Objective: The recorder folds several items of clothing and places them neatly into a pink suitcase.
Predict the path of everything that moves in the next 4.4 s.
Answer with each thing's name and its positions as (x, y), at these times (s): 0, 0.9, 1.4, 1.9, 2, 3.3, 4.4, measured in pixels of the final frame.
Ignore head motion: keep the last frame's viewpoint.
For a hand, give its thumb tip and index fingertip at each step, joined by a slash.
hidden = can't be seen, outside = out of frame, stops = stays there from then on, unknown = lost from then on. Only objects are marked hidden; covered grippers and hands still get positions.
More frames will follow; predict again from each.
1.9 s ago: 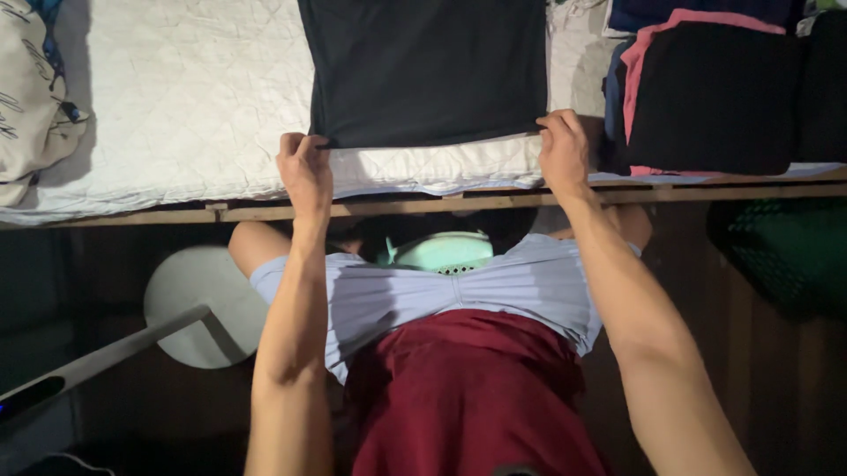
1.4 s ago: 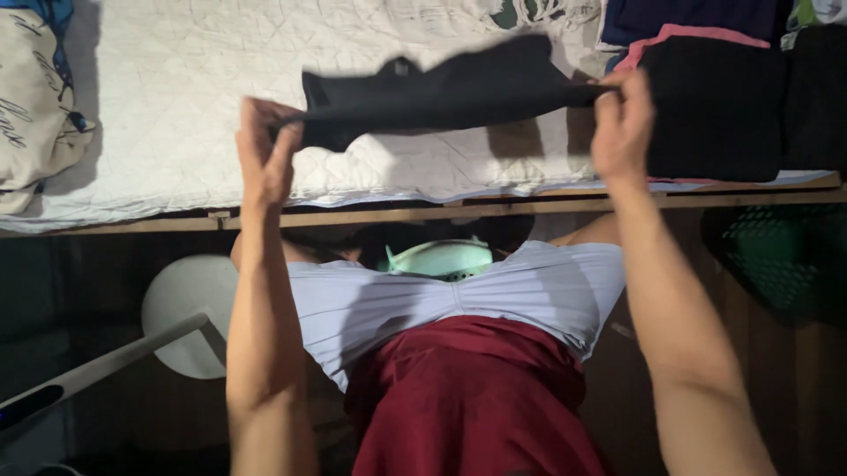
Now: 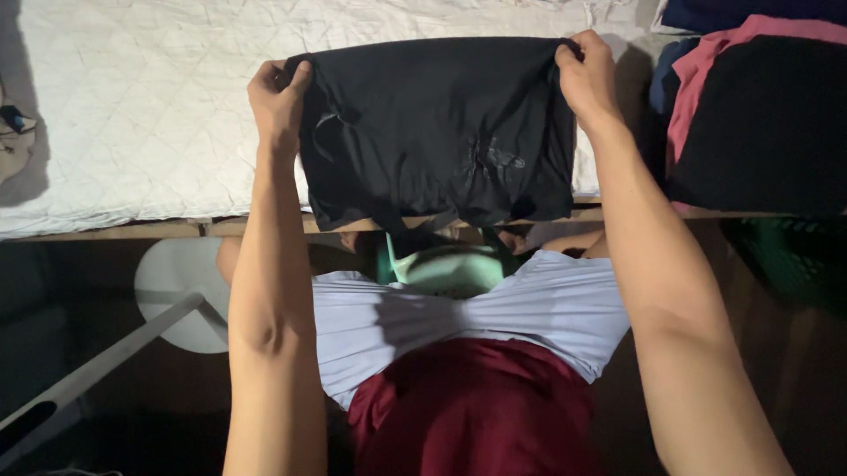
black garment: (437, 130) (379, 149) (382, 149) (377, 137) (377, 135) outside (412, 110)
left hand: (306, 64)/(300, 71) (296, 78)/(308, 76) (296, 74)/(311, 90) (304, 80)/(293, 62) (306, 81)/(296, 61) (305, 39)/(309, 24) (365, 194)/(385, 143)
right hand: (560, 46)/(564, 47) (311, 59)/(324, 68) (303, 66)/(301, 70) (378, 53)/(384, 36) (383, 63)/(390, 41) (501, 43)/(504, 44) (492, 177)/(443, 133)

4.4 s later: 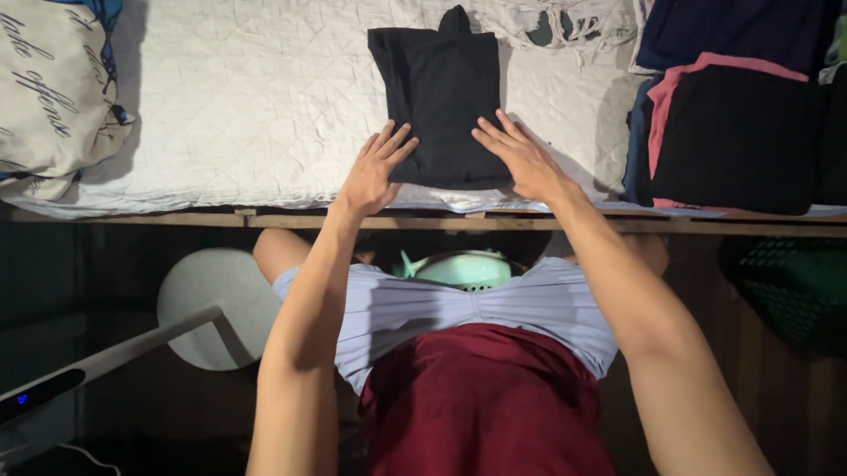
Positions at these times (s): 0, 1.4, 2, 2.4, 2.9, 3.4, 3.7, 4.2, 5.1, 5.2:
black garment: (443, 106) (444, 128) (450, 131) (455, 138) (529, 105) (729, 97) (747, 86) (735, 67) (833, 34) (833, 34)
left hand: (393, 187)/(416, 137) (400, 132)/(383, 121) (409, 123)/(383, 100) (423, 141)/(424, 103) (495, 114)/(509, 62) (735, 90)/(777, 25) (785, 77)/(823, 15) (792, 79)/outside (775, 80)/(832, 29) (765, 79)/(830, 30)
right hand: (520, 176)/(474, 130) (502, 126)/(515, 126) (496, 125)/(521, 102) (506, 127)/(499, 103) (618, 97)/(615, 66) outside outside outside (815, 53)/outside (811, 56)/(842, 29)

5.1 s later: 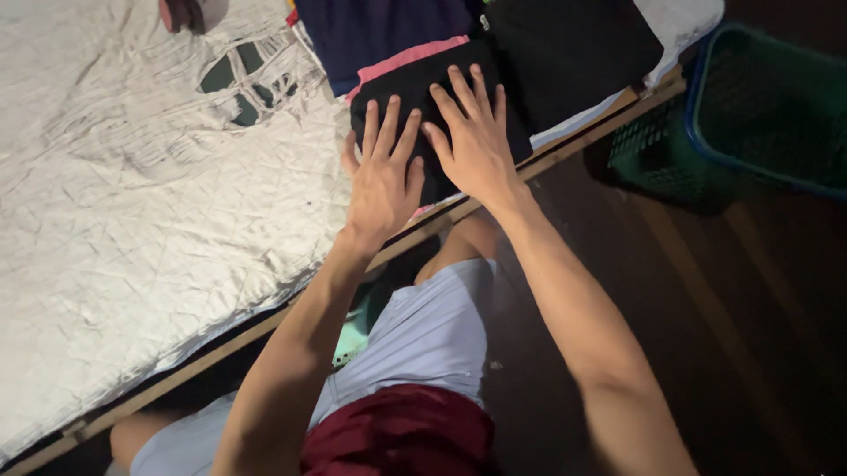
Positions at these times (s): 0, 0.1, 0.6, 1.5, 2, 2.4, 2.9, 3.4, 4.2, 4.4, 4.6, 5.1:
left hand: (416, 165)/(414, 113) (403, 174)/(408, 120) (339, 225)/(337, 163) (220, 169)/(181, 113) (123, 21)/outside outside outside outside outside outside outside outside
right hand: (427, 127)/(436, 88) (420, 138)/(428, 103) (363, 200)/(359, 173) (242, 128)/(226, 100) outside outside outside outside outside outside outside outside

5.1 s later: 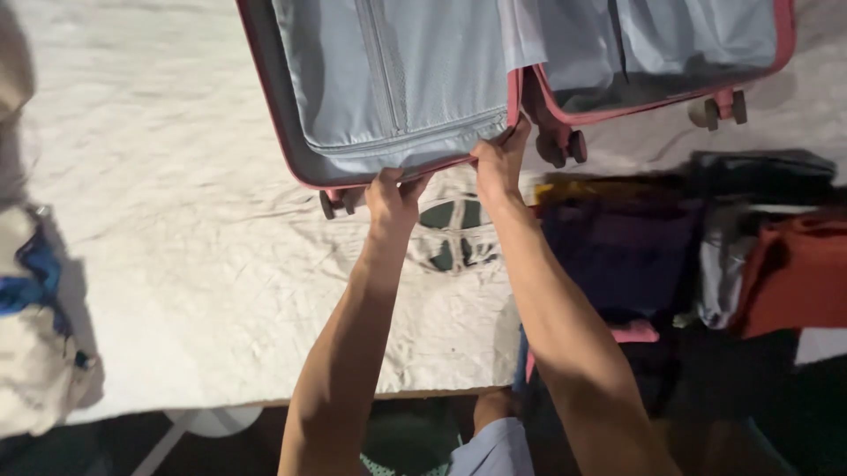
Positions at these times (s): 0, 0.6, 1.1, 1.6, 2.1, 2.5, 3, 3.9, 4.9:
pink suitcase: (523, 66) (393, 146) (326, 233) (308, 266) (289, 303) (304, 303) (304, 327) (310, 373) (219, 327)
left hand: (395, 170)/(399, 164) (303, 283)/(308, 279) (256, 371)/(261, 367) (221, 388)/(197, 390) (273, 402)/(249, 382) (291, 388)/(290, 373) (300, 405)/(293, 394) (308, 469)/(298, 460) (315, 475)/(313, 462)
right hand: (477, 148)/(514, 102) (365, 254)/(386, 210) (302, 350)/(325, 309) (270, 362)/(298, 325) (304, 363)/(291, 348) (353, 357)/(342, 350) (355, 393)/(343, 391) (353, 465)/(349, 456) (334, 464)/(328, 454)

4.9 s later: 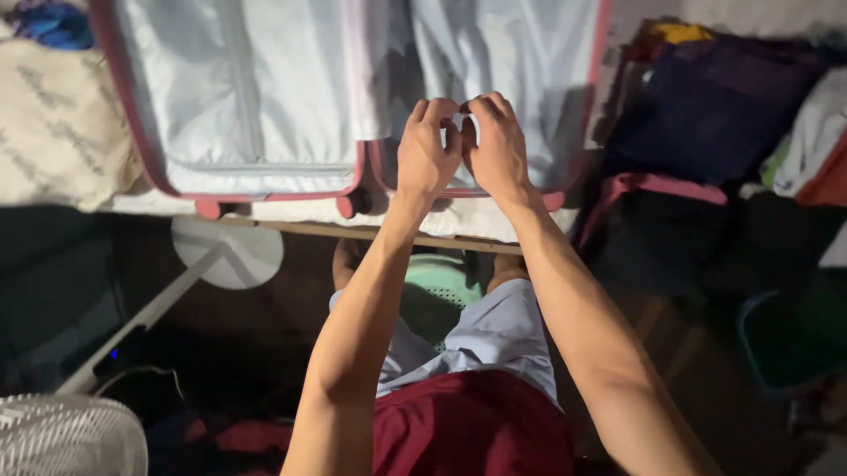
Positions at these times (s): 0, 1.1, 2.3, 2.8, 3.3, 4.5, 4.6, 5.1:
stack of folded shorts, navy-purple on top: (715, 108) (715, 108) (682, 44) (683, 38) (670, 45) outside outside outside
left hand: (451, 127)/(454, 110) (619, 70)/(598, 26) (633, 53)/(619, 28) (633, 49)/(623, 28) (632, 46)/(615, 28) outside outside outside
right hand: (468, 124)/(466, 110) (714, 74)/(771, 62) (684, 64)/(718, 51) (691, 60)/(705, 46) (681, 66)/(699, 55) outside outside outside

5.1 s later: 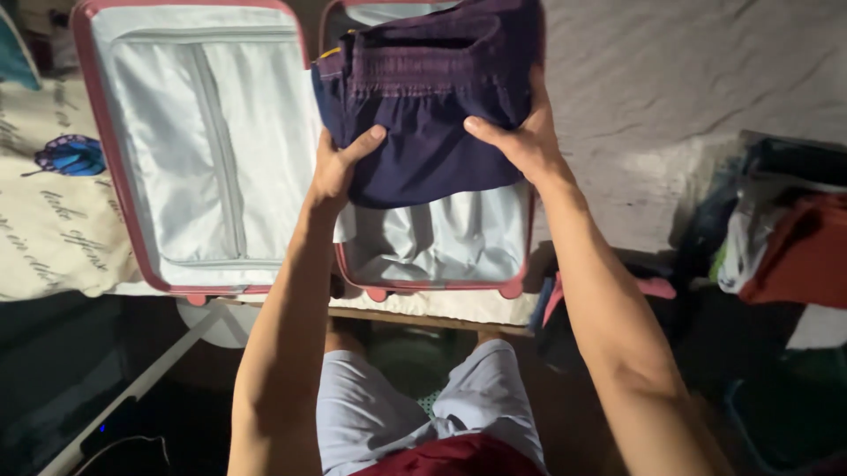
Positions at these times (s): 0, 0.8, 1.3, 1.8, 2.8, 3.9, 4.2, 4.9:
stack of folded shorts, navy-purple on top: (430, 108) (420, 90) (419, 92) (418, 104) (398, 86) stops
left hand: (379, 132)/(368, 104) (372, 96)/(335, 61) (371, 102)/(388, 38) (377, 96)/(385, 36) (452, 115)/(477, 40) (730, 303)/(715, 222) (755, 300)/(704, 226) (758, 277)/(726, 239)
right hand: (469, 123)/(508, 56) (448, 108)/(496, 60) (443, 105)/(444, 26) (432, 110)/(455, 31) (497, 117)/(510, 51) (825, 314)/outside outside outside

